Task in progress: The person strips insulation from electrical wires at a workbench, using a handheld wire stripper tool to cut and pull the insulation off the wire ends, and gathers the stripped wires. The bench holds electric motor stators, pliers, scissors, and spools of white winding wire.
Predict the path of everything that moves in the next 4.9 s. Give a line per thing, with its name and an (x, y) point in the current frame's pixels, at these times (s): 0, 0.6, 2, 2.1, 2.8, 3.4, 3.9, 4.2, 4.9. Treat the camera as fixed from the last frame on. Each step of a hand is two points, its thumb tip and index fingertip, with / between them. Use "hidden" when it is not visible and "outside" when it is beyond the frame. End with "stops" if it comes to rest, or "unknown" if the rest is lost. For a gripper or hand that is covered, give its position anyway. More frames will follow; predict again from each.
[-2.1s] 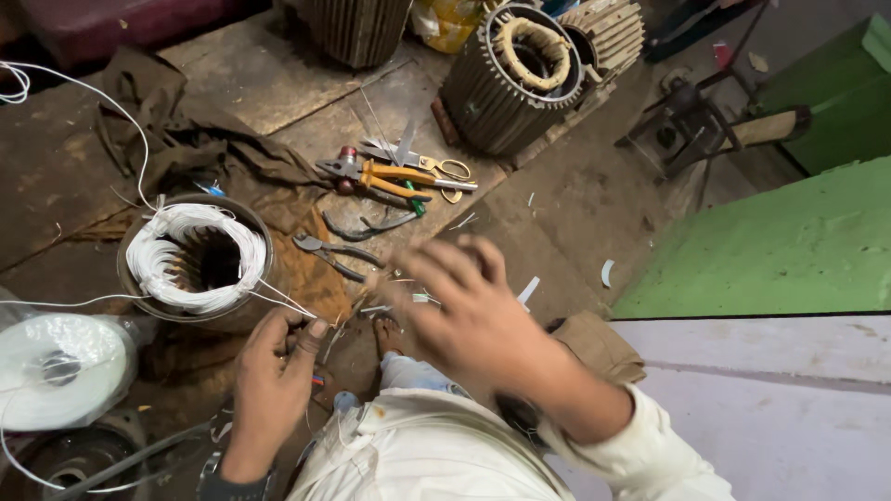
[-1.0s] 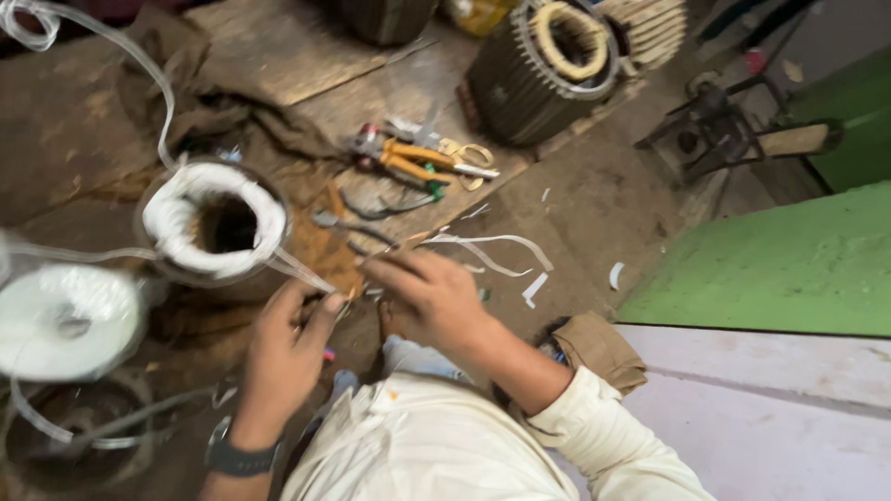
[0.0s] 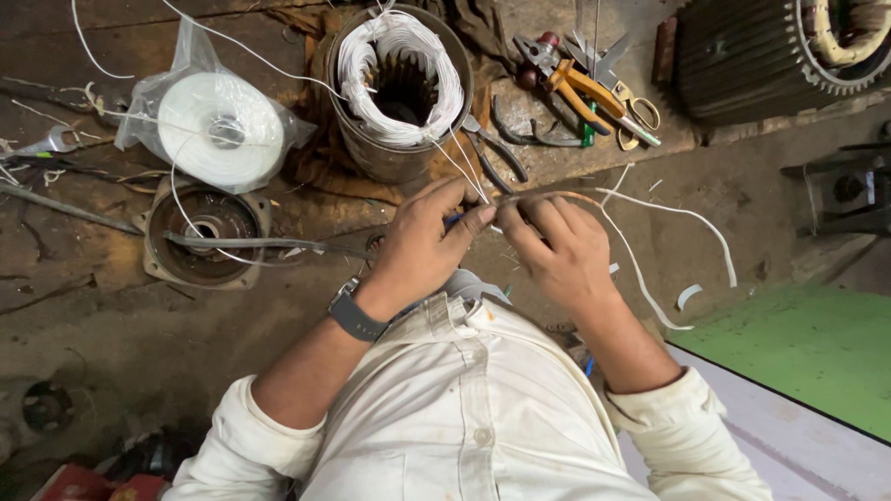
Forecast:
loose white wire ends: (633, 230) hidden (534, 309) (587, 275) (586, 226) (585, 178) (554, 279) (538, 332) (548, 176)
right hand: (511, 233)/(504, 208) (518, 233)/(524, 209) (515, 225)/(520, 210) (507, 217)/(512, 211) (512, 206)/(508, 224) (525, 207)/(518, 228) (510, 211)/(514, 219) (522, 223)/(514, 228) (507, 241)/(514, 218)

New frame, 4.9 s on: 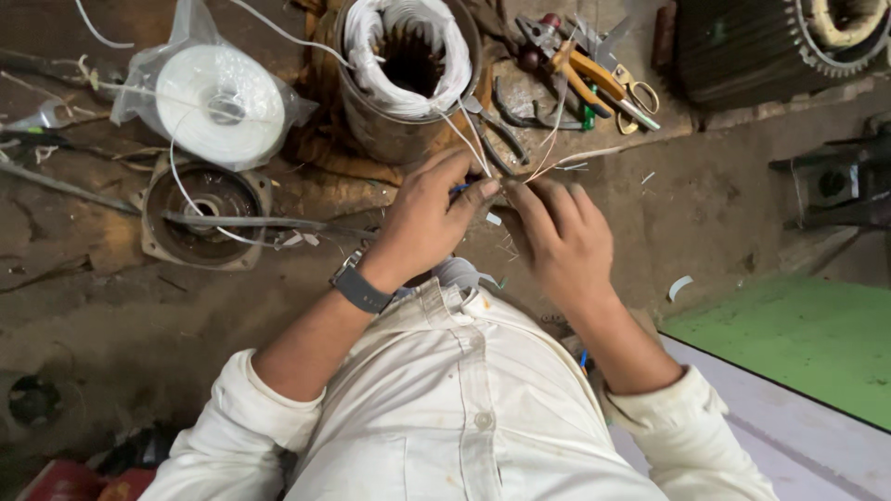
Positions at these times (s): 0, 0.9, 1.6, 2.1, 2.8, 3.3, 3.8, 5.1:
orange-handled pliers: (568, 61) (574, 53) (567, 179) (520, 194) (521, 198) (508, 193) (586, 214) (572, 251)
grey cable with colored cores: (278, 223) (335, 211) (347, 226) (350, 237) (350, 240) (335, 238) (392, 237) (306, 218)
loose white wire ends: (554, 146) (568, 216) (530, 247) (521, 257) (514, 257) (506, 258) hidden (173, 51)
left hand: (497, 183)/(475, 172) (501, 221)/(467, 194) (485, 210)/(477, 210) (471, 216)/(459, 223) (468, 214)/(463, 221) (471, 212)/(458, 213) (338, 205)/(354, 189) (498, 177)/(478, 172)
right hand: (511, 216)/(519, 192) (567, 100)/(599, 49) (596, 202)/(567, 178) (558, 213)/(519, 184) (539, 217)/(503, 187) (515, 211)/(492, 189) (602, 236)/(588, 197) (570, 285)/(585, 257)

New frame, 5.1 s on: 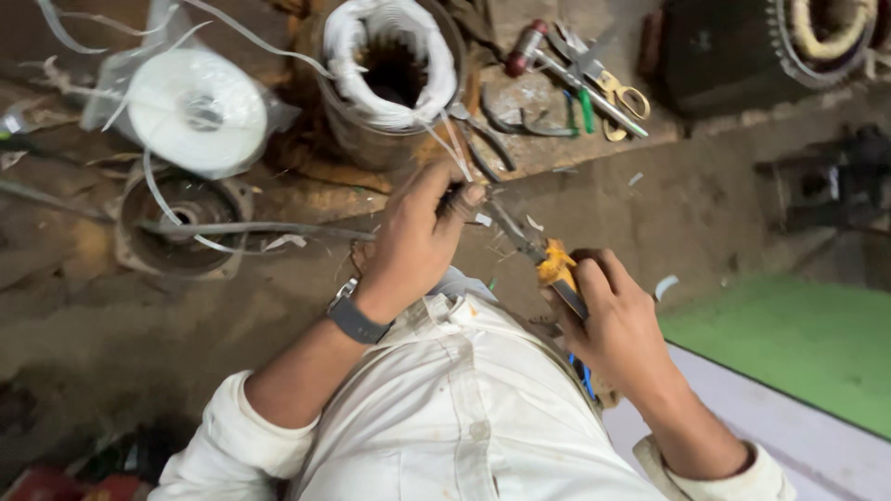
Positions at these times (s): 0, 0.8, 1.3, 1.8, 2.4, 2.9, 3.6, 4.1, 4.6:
orange-handled pliers: (553, 264) (523, 274) (528, 260) (555, 264) (529, 266) (547, 240) (539, 249) (583, 167) (567, 63)
pair of white stator lead wires: (451, 147) (418, 150) (416, 153) (441, 145) (432, 148) (420, 151) (412, 154) (387, 167) (399, 165)
grey cable with colored cores: (285, 228) (294, 234) (274, 232) (276, 229) (261, 229) (269, 233) (280, 232) (294, 222) (308, 212)
left hand: (480, 189)/(461, 182) (447, 188)/(444, 194) (443, 191)/(445, 191) (468, 185)/(465, 196) (463, 189)/(462, 183) (453, 186)/(450, 193) (442, 191)/(441, 193) (420, 201)/(419, 188) (426, 213)/(418, 196)
right hand: (553, 294)/(568, 266) (534, 334)/(521, 267) (521, 318)/(550, 253) (545, 307)/(563, 273) (522, 317)/(526, 272) (555, 294)/(585, 242) (538, 309)/(575, 240) (576, 200)/(596, 181) (574, 96)/(588, 54)

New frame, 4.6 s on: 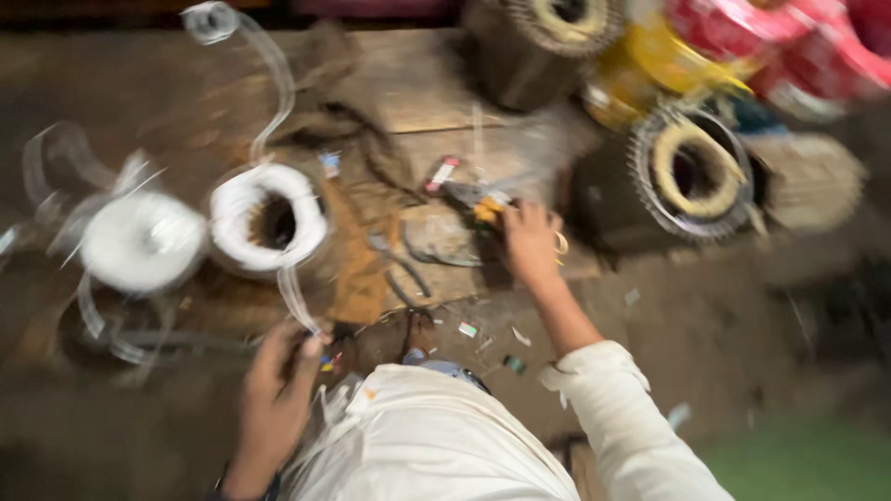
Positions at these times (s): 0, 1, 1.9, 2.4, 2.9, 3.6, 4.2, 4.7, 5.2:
pair of white stator lead wires: (295, 299) (267, 291) (244, 254) (253, 274) (257, 273) (266, 273) (271, 279) stops
grey cable with colored cores: (195, 341) hidden hidden (126, 351) (89, 359) (151, 327) (169, 338) (187, 343) (187, 343)
left hand: (313, 344)/(314, 326) (285, 308)/(274, 297) (275, 273)/(270, 263) (266, 313)/(264, 298) (259, 303)/(266, 303) (264, 303)/(269, 313) (298, 342)/(289, 309) (240, 359)/(232, 348) (288, 266)/(270, 228)
right hand: (494, 235)/(502, 202) (322, 260)/(303, 241) (217, 266)/(201, 271) (290, 266)/(264, 256) (291, 256)/(276, 250) (285, 257)/(271, 264) (409, 269)/(404, 262) (471, 292)/(465, 283) (452, 359)/(450, 349)

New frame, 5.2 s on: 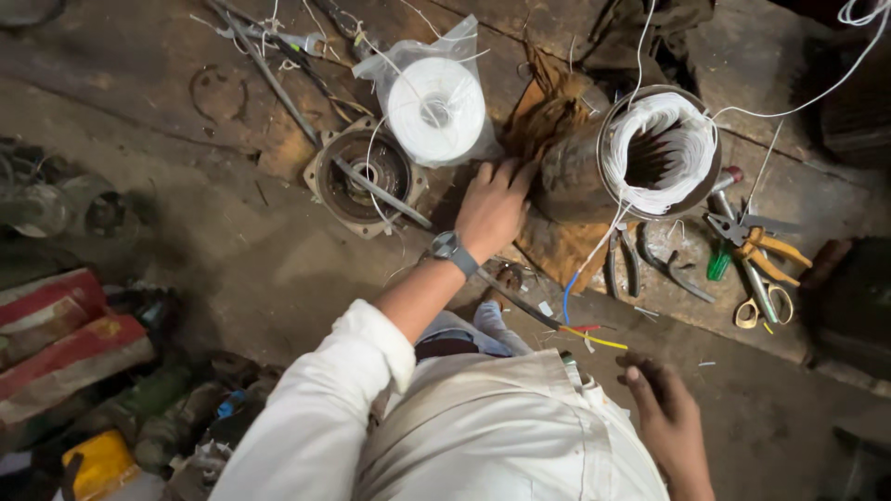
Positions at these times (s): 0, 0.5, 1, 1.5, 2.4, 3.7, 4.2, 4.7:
white spool in plastic bag: (436, 110) (437, 89) (298, 19) (307, 50) stops
black tape roll: hidden hidden (436, 93) (490, 168) (646, 384) (575, 309) (706, 385) (681, 297)
pair of white stator lead wires: (600, 246) (600, 246) (600, 246) (600, 246) (600, 246) (600, 246) (600, 246) (601, 226)
grey cable with colored cores: (418, 218) (418, 218) (418, 218) (418, 218) (418, 218) (418, 218) (418, 218) (406, 201)
left hand: (528, 203)/(534, 159) (460, 135)/(448, 89) (341, 55)/outside (458, 117)/(458, 87) (608, 371)/(647, 348) (527, 299)/(540, 283) (655, 393)/(690, 383) (572, 294)/(560, 278)
right hand: (634, 373)/(629, 360) (600, 379)/(607, 363) (602, 390)/(606, 377) (635, 397)/(642, 381) (616, 412)/(622, 395) (696, 412)/(723, 397) (683, 422)/(715, 357) (683, 323)/(682, 289)

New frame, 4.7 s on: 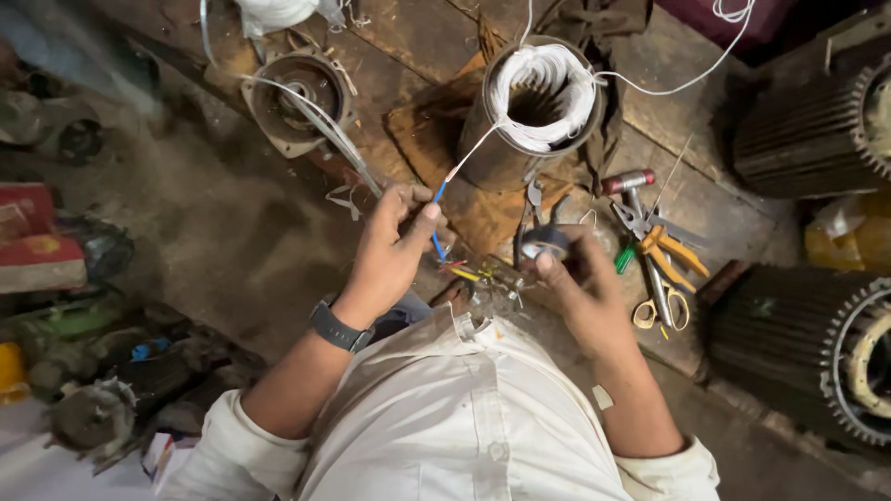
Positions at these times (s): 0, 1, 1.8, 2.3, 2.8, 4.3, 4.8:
black tape roll: (546, 246) (459, 190) (458, 162) (442, 144) (441, 145) (457, 160) (459, 178)
pair of white stator lead wires: (472, 152) (462, 141) (474, 123) (466, 125) (469, 135) (476, 129) (481, 135)
grey cable with colored cores: (355, 161) (320, 138) (318, 129) (319, 128) (322, 132) (325, 132) (332, 136)
left hand: (437, 211)/(435, 201) (419, 169)/(422, 159) (419, 161)/(414, 152) (423, 145)/(417, 148) (438, 144)/(432, 172) (442, 141)/(432, 147) (456, 143)/(440, 144)
right hand: (537, 262)/(545, 236) (462, 202)/(457, 177) (473, 177)/(495, 125) (453, 185)/(462, 165) (463, 160)/(482, 161) (452, 183)/(459, 166) (448, 185)/(465, 156)

